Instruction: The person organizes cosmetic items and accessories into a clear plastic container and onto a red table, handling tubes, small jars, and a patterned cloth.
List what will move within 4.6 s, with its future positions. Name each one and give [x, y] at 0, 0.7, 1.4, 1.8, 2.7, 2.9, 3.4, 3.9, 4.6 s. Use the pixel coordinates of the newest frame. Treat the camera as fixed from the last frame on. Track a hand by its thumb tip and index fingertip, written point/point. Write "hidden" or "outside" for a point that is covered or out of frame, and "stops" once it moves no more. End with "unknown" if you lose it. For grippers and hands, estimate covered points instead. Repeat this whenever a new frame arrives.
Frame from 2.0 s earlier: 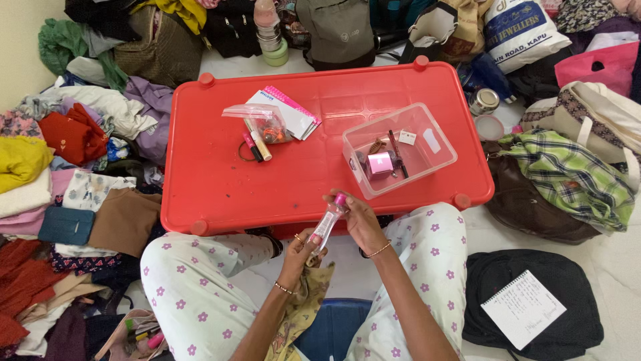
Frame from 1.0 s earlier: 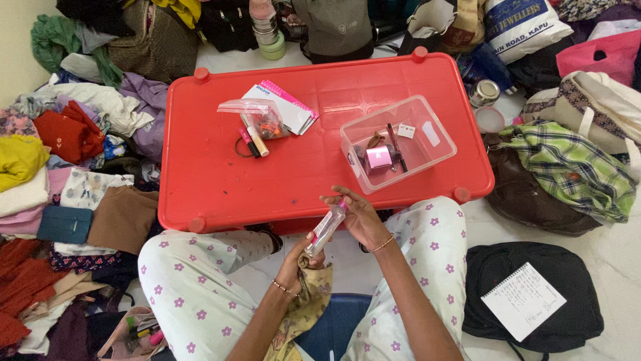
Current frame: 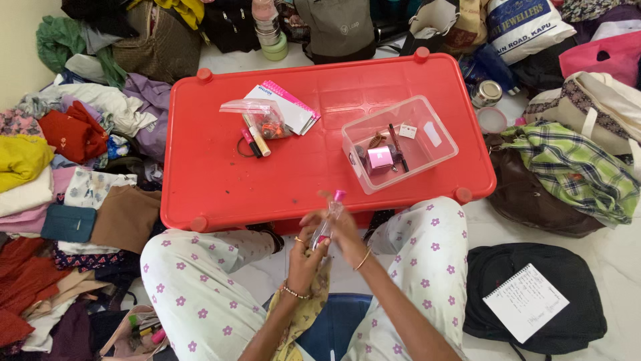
small clear bottle with pink cap: [327, 221] [314, 242] [318, 225] [326, 214] [334, 213] [335, 219] [338, 216] [330, 225] [344, 208]
yellow patterned cloth: [306, 304] [300, 296] [296, 299] [298, 289] [308, 293] [288, 307] [282, 305] [289, 296] [281, 307]
left hand: [327, 242]/[323, 232] [297, 215]/[305, 202] [313, 220]/[313, 201] [310, 213]/[312, 199] [327, 226]/[329, 213] [328, 220]/[331, 211] [335, 235]/[337, 220] [324, 209]/[324, 196] [344, 254]/[353, 238]
right hand: [326, 209]/[320, 196] [312, 245]/[313, 228] [327, 213]/[314, 214] [337, 202]/[322, 203] [341, 207]/[329, 192] [340, 207]/[331, 197] [343, 207]/[331, 208] [338, 210]/[327, 196] [355, 200]/[345, 189]

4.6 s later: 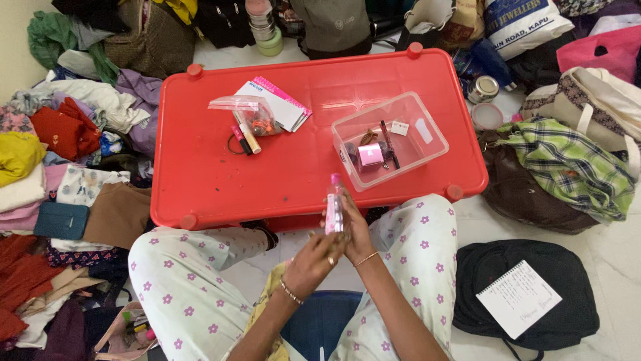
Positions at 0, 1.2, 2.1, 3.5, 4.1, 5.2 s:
small clear bottle with pink cap: [335, 207] [319, 207] [313, 217] [293, 243] [327, 218] [310, 214]
yellow patterned cloth: [268, 306] [308, 286] [280, 305] [274, 293] [296, 291] [294, 308]
left hand: [333, 253]/[342, 237] [300, 237]/[312, 231] [316, 247]/[317, 236] [249, 223]/[257, 221] [280, 235]/[284, 230] [294, 222]/[311, 244]
right hand: [345, 198]/[336, 188] [309, 213]/[314, 192] [322, 213]/[308, 209] [295, 230]/[281, 233] [333, 203]/[320, 197] [306, 223]/[318, 192]

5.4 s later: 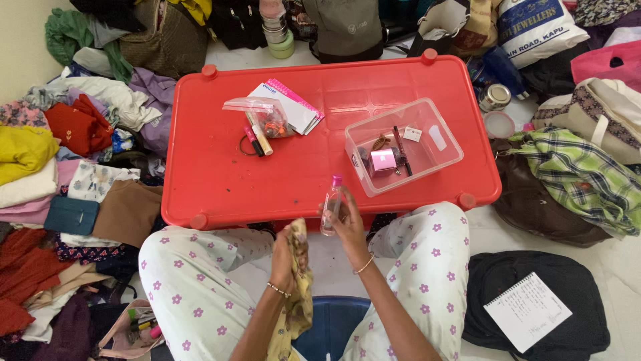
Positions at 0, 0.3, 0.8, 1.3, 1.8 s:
yellow patterned cloth: [297, 295] [297, 291] [284, 293] [293, 308] [277, 314]
left hand: [288, 227]/[303, 243] [298, 230]/[299, 214] [280, 227]/[273, 207] [318, 241]/[313, 231] [330, 250]/[326, 242]
right hand: [326, 213]/[339, 184] [337, 209]/[332, 192] [346, 204]/[334, 192] [350, 204]/[340, 188] [340, 206]/[323, 201]

